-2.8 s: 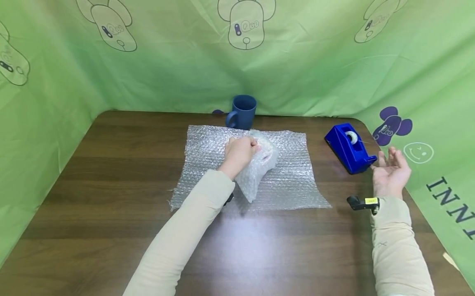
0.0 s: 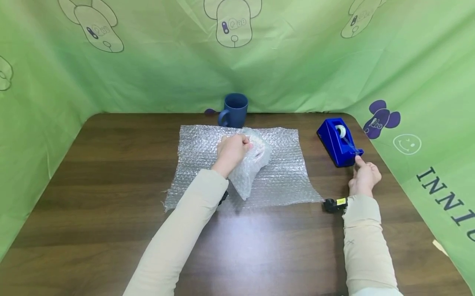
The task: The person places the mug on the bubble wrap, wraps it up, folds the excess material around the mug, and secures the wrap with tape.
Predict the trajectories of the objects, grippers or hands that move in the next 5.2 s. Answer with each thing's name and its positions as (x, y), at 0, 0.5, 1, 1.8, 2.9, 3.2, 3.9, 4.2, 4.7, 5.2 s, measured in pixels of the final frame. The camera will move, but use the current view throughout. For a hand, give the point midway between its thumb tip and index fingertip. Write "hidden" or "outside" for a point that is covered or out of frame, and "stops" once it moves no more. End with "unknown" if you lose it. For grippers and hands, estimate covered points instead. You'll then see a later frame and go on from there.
strip of clear tape: (357, 154) (356, 158) (353, 149) (269, 144) (249, 147) (248, 148) (247, 148) hidden hidden hidden
right hand: (368, 160) (371, 163) (375, 153) (290, 142) (258, 148) (256, 150) (254, 151) (252, 153) (254, 153) (256, 152)

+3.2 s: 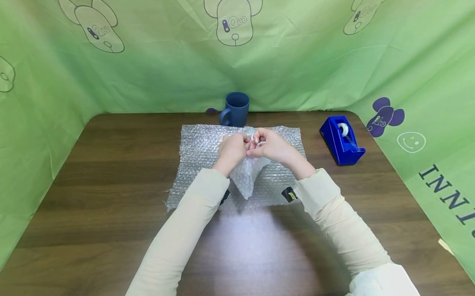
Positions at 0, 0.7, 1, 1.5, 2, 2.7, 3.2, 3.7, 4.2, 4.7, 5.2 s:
right hand: (258, 150) (255, 151) (253, 153) (256, 153) (258, 152) (259, 152) (265, 148) (268, 141) stops

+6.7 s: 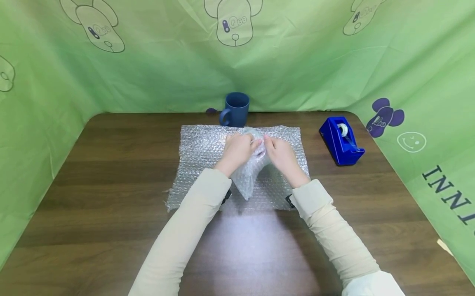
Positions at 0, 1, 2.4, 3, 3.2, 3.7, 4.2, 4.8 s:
left hand: (263, 143) (254, 138) (244, 146) (243, 150) (242, 151) (240, 138) (244, 138) (247, 133)
right hand: (272, 144) (268, 141) (270, 141) (278, 144) (279, 149) (274, 152) (266, 154) (267, 150)

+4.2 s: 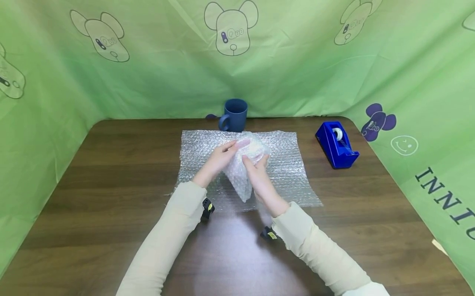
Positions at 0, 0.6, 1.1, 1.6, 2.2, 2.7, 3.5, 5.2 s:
pink mug wrapped in bubble wrap: (244, 162) (245, 159) (262, 128) (270, 120) (271, 115) (270, 114) (268, 119) (270, 122)
left hand: (242, 141) (245, 137) (256, 116) (265, 113) (266, 113) (265, 117) (263, 122) (223, 116)
right hand: (263, 156) (264, 152) (274, 124) (282, 114) (288, 109) (288, 107) (285, 111) (312, 165)

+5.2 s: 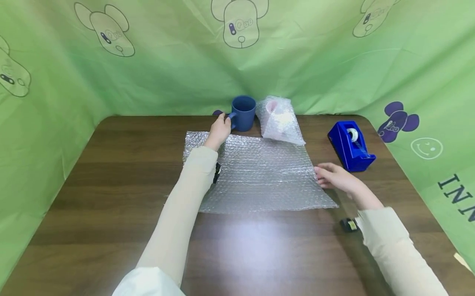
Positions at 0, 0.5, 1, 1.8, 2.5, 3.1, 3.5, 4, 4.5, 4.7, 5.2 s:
dark blue mug: (243, 113) (243, 113) (243, 113) (243, 116) (226, 111) (238, 131) (245, 148) (251, 160) stops
bubble wrap sheet: (251, 173) (250, 172) (250, 172) (251, 179) (252, 178) (251, 178) (251, 179) stops
left hand: (230, 113) (232, 113) (235, 116) (240, 120) (225, 112) (229, 138) (235, 154) (240, 164) (239, 167) (239, 170) (237, 165)
right hand: (323, 168) (317, 193) (318, 195) stops

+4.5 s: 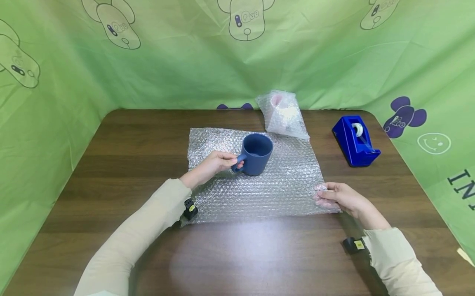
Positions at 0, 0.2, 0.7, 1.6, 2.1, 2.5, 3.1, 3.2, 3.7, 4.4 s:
bubble wrap sheet: (255, 176) (254, 176) (255, 176) (253, 176) (251, 176) (246, 176) (236, 174) stops
left hand: (244, 161) (243, 164) (241, 159) (182, 127) (196, 145) (197, 144) (197, 144) (197, 144) (197, 143) (205, 140)
right hand: (322, 195) (322, 195) (322, 192) (327, 180) (319, 171) (311, 158) (284, 134) (280, 135) (266, 156) (261, 164)

